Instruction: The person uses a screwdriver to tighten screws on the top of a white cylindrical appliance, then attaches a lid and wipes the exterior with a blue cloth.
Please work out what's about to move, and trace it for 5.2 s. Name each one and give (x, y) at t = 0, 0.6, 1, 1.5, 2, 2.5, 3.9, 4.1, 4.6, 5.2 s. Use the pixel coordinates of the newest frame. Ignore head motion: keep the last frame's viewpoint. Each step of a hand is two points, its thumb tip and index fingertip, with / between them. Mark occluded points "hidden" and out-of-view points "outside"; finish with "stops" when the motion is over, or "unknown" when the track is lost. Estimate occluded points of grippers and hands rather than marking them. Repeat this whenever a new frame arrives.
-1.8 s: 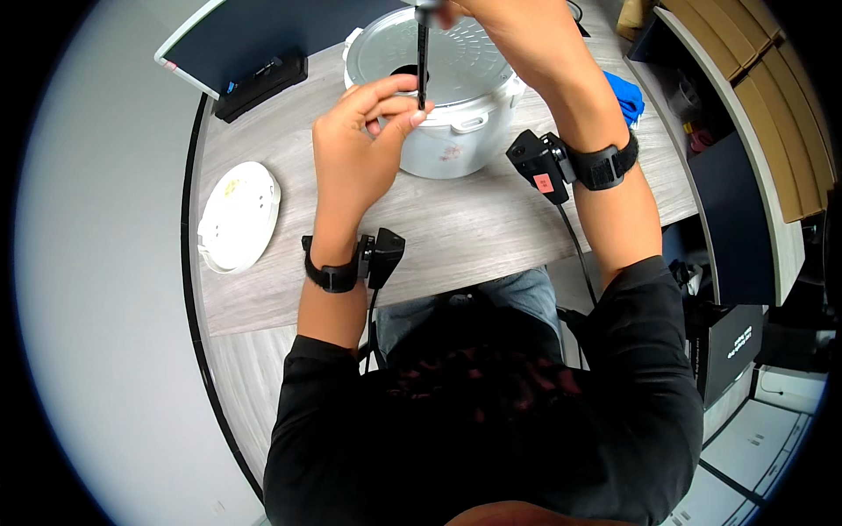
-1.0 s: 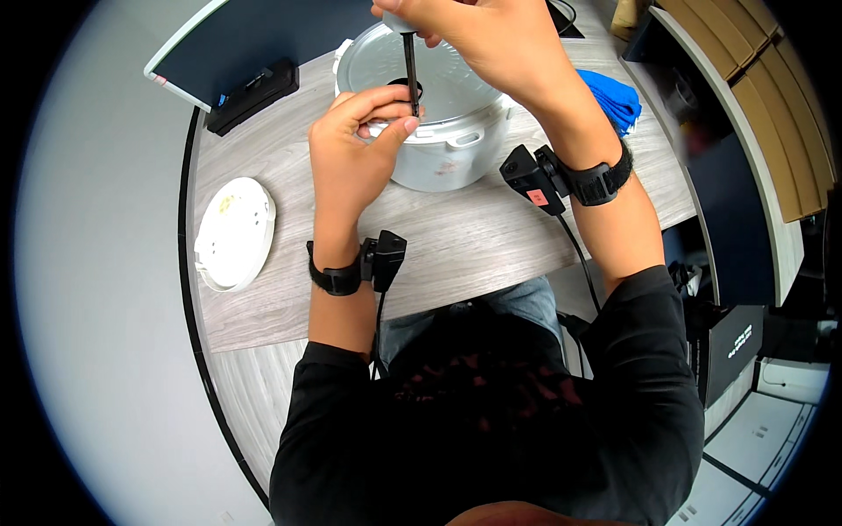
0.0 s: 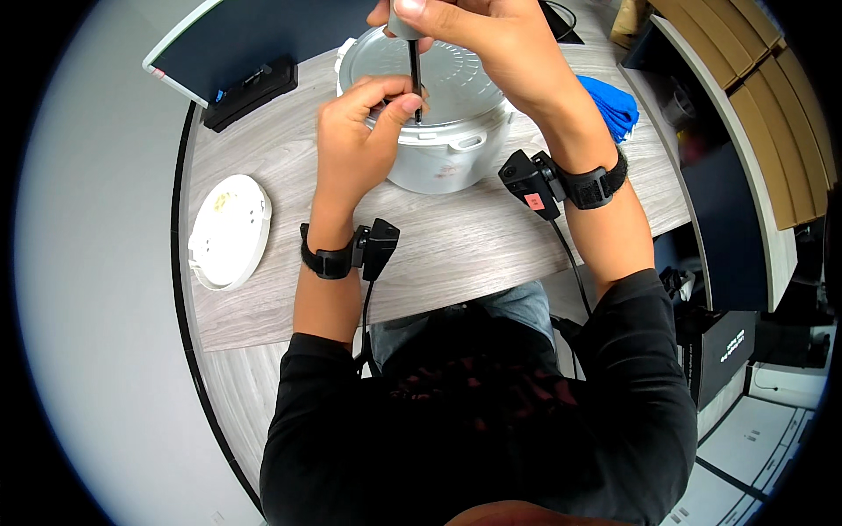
gray-handled screwdriver with black shaft: (413, 43) (420, 59) (413, 57) (423, 61) (427, 62) (501, 79) (534, 92) (538, 91) (545, 99) (556, 110)
left hand: (420, 98)/(419, 94) (432, 102)/(429, 101) (423, 99)/(435, 101) (415, 120)/(437, 94) (416, 121)/(438, 90) (403, 124)/(424, 92) (442, 132)/(414, 98) (454, 134)/(429, 97) (438, 142)/(434, 110) (484, 123)/(481, 102)
right hand: (390, 5)/outside (384, 23)/outside (391, 31)/(391, 3) (391, 23)/outside outside (497, 38)/(482, 43) (528, 75)/(514, 69) (532, 75)/(518, 66) (540, 78)/(525, 72) (551, 95)/(531, 93)

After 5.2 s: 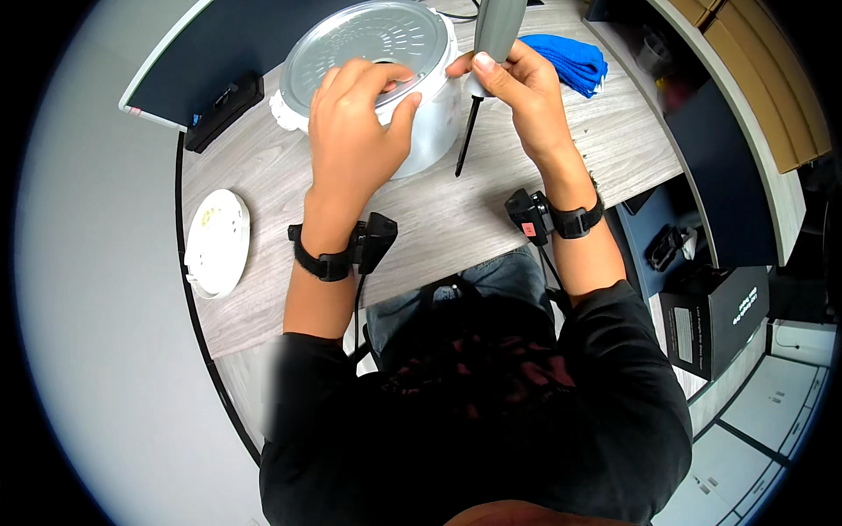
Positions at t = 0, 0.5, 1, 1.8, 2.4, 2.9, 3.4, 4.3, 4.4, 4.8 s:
gray-handled screwdriver with black shaft: (484, 71) (479, 64) (548, 98) (658, 166) (646, 162) (537, 110) (459, 111) (404, 77) (383, 59) (358, 27)
small silver screw: hidden hidden hidden hidden (584, 186) (472, 173) (424, 191) (409, 158) (391, 126) (375, 81)
left hand: (415, 100)/(406, 80) (363, 124)/(356, 95) (415, 105)/(412, 75) (591, 188)/(593, 178) (580, 181)/(576, 179) (469, 177)/(468, 171) (425, 194)/(423, 178) (412, 157)/(411, 133) (396, 127)/(393, 102) (376, 80)/(367, 53)
right hand: (471, 56)/(456, 59) (461, 52)/(455, 44) (543, 81)/(535, 76) (657, 153)/(655, 158) (649, 147)/(645, 146) (546, 89)/(537, 90) (459, 85)/(456, 87) (382, 31)/(389, 44) outside/(372, 10) outside

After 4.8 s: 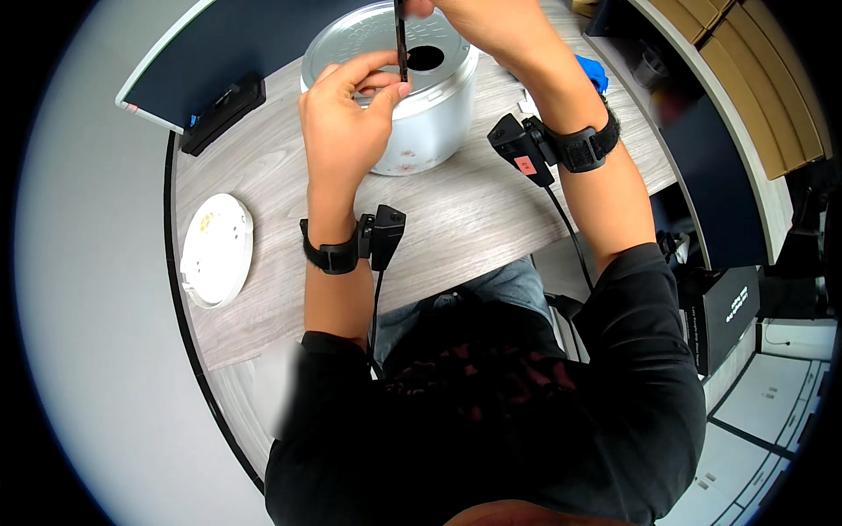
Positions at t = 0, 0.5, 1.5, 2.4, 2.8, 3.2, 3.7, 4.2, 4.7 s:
left hand: (399, 85)/(391, 57) (406, 91)/(406, 64) (406, 67)/(412, 63) (407, 73)/(417, 63) (409, 67)/(416, 69) (415, 69)/(414, 64) (407, 67)/(418, 71) (403, 67)/(419, 70) (401, 83)/(395, 45)
right hand: outside outside outside (369, 8)/outside outside (375, 7)/outside outside (379, 3)/outside outside

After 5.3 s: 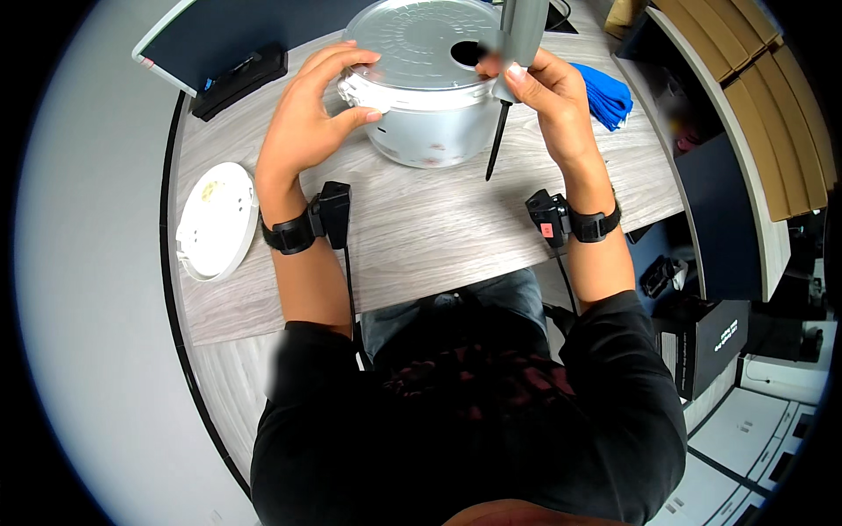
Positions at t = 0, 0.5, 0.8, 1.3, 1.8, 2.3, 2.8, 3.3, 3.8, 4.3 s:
gray-handled screwdriver with black shaft: (512, 72) (531, 75) (540, 76) (660, 168) (663, 187) (635, 158) (568, 101) (537, 95) (492, 44) (468, 23)
small silver screw: hidden hidden hidden (613, 185) (595, 190) (578, 194) (498, 162) (471, 168) (464, 113) (453, 81)
left hand: (376, 116)/(375, 57) (459, 128)/(438, 81) (484, 124)/(458, 79) (577, 198)/(582, 179) (596, 200)/(597, 193) (578, 191)/(575, 188) (501, 169)/(500, 156) (477, 175)/(476, 150) (464, 117)/(461, 84) (451, 82)/(452, 58)
right hand: (500, 68)/(482, 61) (521, 64)/(503, 53) (535, 58)/(514, 47) (665, 151)/(659, 148) (668, 171)/(661, 172) (646, 142)/(636, 136) (595, 72)/(578, 64) (555, 66)/(539, 51) outside outside

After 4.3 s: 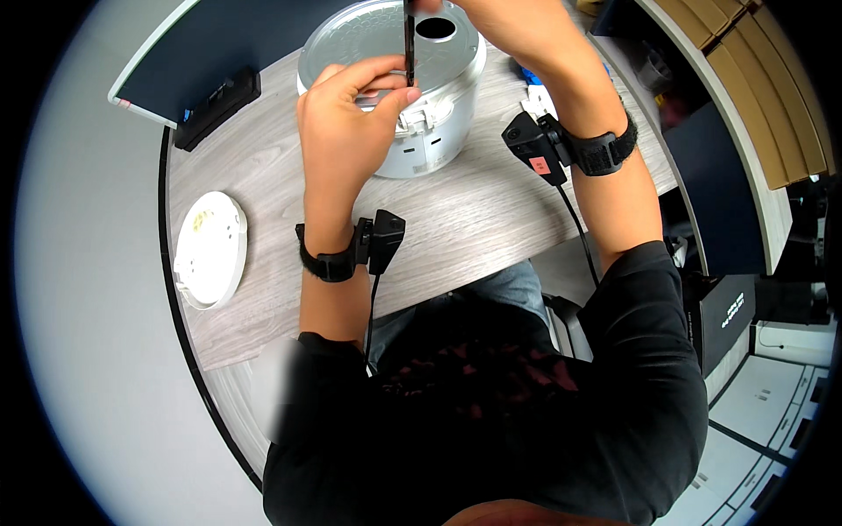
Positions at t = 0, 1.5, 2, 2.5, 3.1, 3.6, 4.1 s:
gray-handled screwdriver with black shaft: (409, 29) (396, 34) (404, 31) (409, 36) (456, 46) (466, 90) (496, 81)
left hand: (411, 89)/(408, 63) (411, 70)/(413, 64) (405, 66)/(412, 68) (405, 69)/(414, 69) (372, 119)/(368, 56) (359, 130)/(345, 95) (435, 118)/(413, 90)
right hand: outside (360, 3)/outside outside outside outside (442, 99)/(431, 80) (486, 65)/(470, 51)

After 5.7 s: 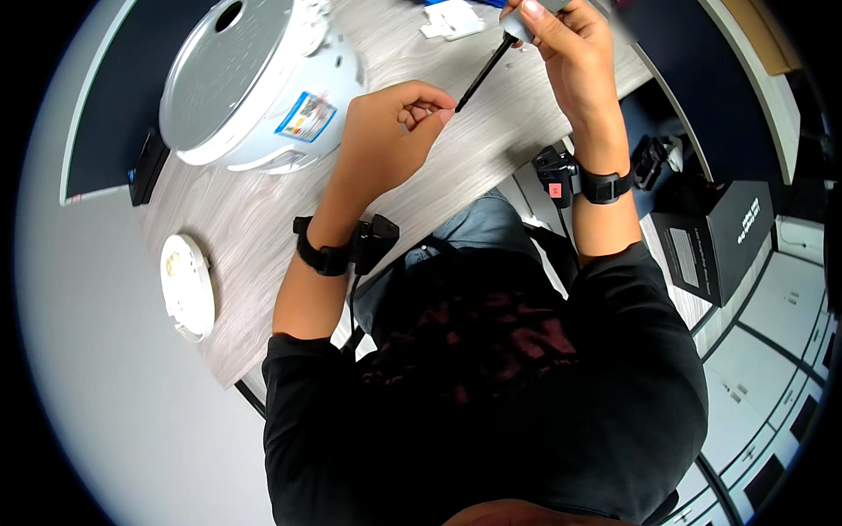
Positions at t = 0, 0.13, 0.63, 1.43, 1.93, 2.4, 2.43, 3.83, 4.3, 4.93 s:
gray-handled screwdriver with black shaft: (512, 34) (467, 32) (377, 58) (162, 86) (168, 83) (171, 75) (172, 76) (181, 80) (168, 77) (164, 85)
small silver screw: (454, 109) (419, 120) (361, 150) (214, 120) (224, 111) hidden hidden hidden (210, 126) (201, 134)
left hand: (445, 115)/(444, 109) (411, 129)/(408, 121) (365, 154)/(354, 134) (240, 106)/(222, 84) (247, 100)/(230, 80) (239, 77)/(230, 69) (240, 74)/(232, 67) (230, 74)/(231, 64) (224, 78)/(239, 62) (232, 75)/(236, 68)
right hand: (520, 7)/(512, 5) outside (372, 19)/(367, 5) (91, 54)/(112, 40) (100, 66)/(122, 48) (100, 84)/(123, 35) (99, 85)/(122, 34) (119, 92)/(139, 23) (119, 50)/(107, 54) (102, 75)/(99, 49)

